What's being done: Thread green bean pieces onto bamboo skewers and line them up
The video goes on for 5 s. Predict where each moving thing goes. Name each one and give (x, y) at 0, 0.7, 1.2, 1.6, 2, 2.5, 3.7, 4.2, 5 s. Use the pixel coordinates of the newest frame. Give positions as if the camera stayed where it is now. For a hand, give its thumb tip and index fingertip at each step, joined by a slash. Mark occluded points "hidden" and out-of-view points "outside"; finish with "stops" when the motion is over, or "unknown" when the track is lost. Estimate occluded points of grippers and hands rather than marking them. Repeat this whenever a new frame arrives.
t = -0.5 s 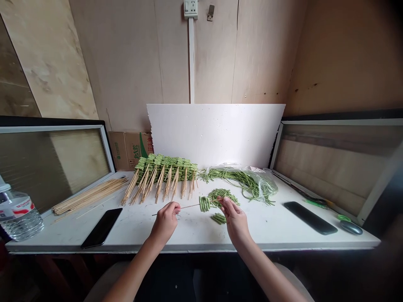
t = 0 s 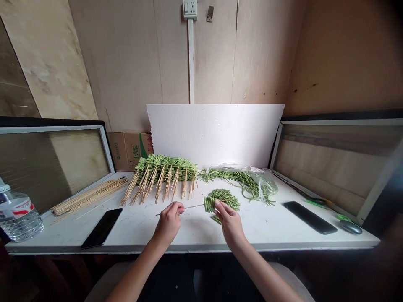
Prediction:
bamboo skewer with green bean pieces: (192, 206) (188, 203) (190, 204) (190, 205) (190, 205) (190, 206) (193, 208) (187, 200) (188, 202)
green bean piece: hidden (220, 214) (227, 195) (227, 197) (226, 197) (223, 199) (216, 205) hidden hidden
green bean piece: hidden hidden hidden hidden hidden hidden hidden (221, 213) (228, 198)
left hand: (176, 210)/(183, 211) (174, 207)/(178, 209) (175, 207)/(179, 209) (176, 208)/(180, 210) (174, 208)/(180, 211) (173, 209)/(179, 211) (177, 212)/(184, 213) (171, 205)/(176, 206) (173, 205)/(177, 207)
right hand: (217, 202)/(214, 201) (221, 215)/(220, 215) (230, 193)/(225, 197) (230, 194)/(224, 196) (228, 195)/(224, 197) (226, 196)/(222, 197) (218, 202)/(215, 203) (220, 213)/(220, 212) (227, 196)/(225, 198)

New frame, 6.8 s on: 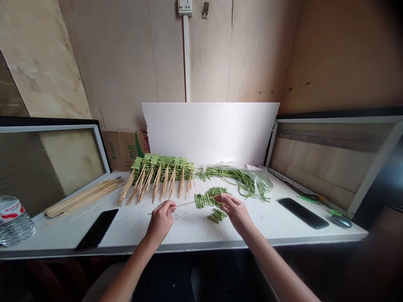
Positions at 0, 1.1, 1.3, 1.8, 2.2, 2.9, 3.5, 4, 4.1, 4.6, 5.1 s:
green bean piece: hidden hidden hidden (217, 212) (220, 201) (223, 194) (220, 198) (214, 202) (215, 199) hidden hidden
green bean piece: hidden hidden hidden hidden hidden hidden hidden hidden hidden (223, 212) (224, 197)
right hand: (223, 195)/(220, 195) (221, 196)/(218, 196) (217, 199)/(215, 199) (219, 208)/(218, 210) (219, 200)/(218, 201) (226, 193)/(222, 193) (224, 195)/(222, 195) (217, 199)/(216, 200) (218, 197)/(215, 197) (223, 212)/(222, 214) (227, 195)/(224, 197)

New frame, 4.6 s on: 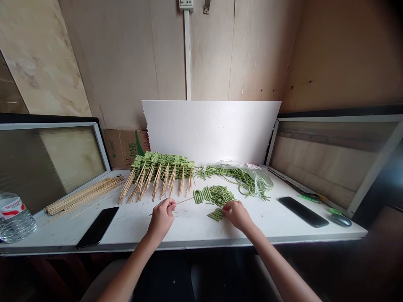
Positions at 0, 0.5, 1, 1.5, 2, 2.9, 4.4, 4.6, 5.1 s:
green bean piece: (223, 211) (224, 195) (224, 194) (224, 194) (224, 195) (219, 198) hidden hidden hidden
right hand: (223, 210)/(223, 212) (227, 193)/(224, 195) (226, 192)/(222, 193) (226, 191)/(222, 192) (226, 191)/(223, 193) (222, 195)/(219, 195) (227, 191)/(223, 192) stops

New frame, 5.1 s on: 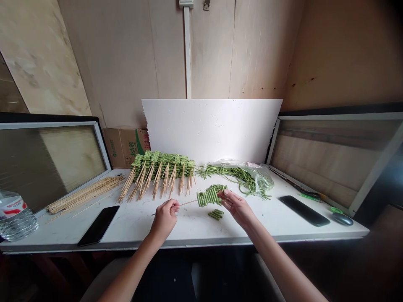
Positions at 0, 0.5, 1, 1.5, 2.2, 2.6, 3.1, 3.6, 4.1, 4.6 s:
green bean piece: hidden hidden hidden hidden hidden hidden (221, 212) (225, 192) stops
right hand: (226, 191)/(223, 192) (224, 192)/(221, 192) (222, 193)/(220, 193) (222, 194)/(220, 194) (220, 196)/(219, 195) (221, 195)/(218, 191) (217, 211)/(220, 211) (228, 190)/(224, 192) stops

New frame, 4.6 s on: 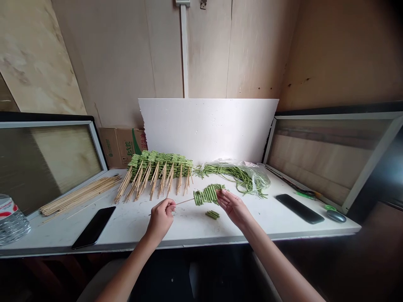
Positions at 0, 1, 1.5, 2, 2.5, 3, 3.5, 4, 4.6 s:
bamboo skewer with green bean pieces: (186, 201) (185, 203) (184, 198) (184, 199) (184, 199) (186, 201) (186, 202) (186, 203) (194, 198)
green bean piece: hidden hidden hidden (215, 212) (220, 193) (220, 193) (219, 194) (217, 197) hidden
right hand: (223, 190)/(220, 190) (219, 193)/(218, 195) (219, 193)/(217, 195) (213, 213)/(216, 214) (222, 191)/(220, 192) (223, 190)/(221, 191) (222, 191)/(220, 191) (220, 194)/(218, 194) (228, 185)/(225, 185)

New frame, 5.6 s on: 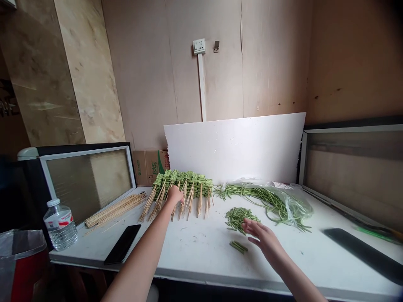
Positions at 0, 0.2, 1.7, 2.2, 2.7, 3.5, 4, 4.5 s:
thin bamboo skewer: hidden hidden hidden (94, 218) (120, 189) (218, 221) (225, 228) (223, 227)
green bean piece: hidden hidden hidden hidden (241, 245) (244, 208) (248, 207) (263, 205)
right hand: (248, 218)/(243, 220) (247, 219)/(242, 221) (242, 218)/(239, 217) (242, 225)/(240, 227) (239, 244)/(241, 248) (249, 212)/(243, 209) (250, 211)/(246, 208) (270, 202)/(263, 202)

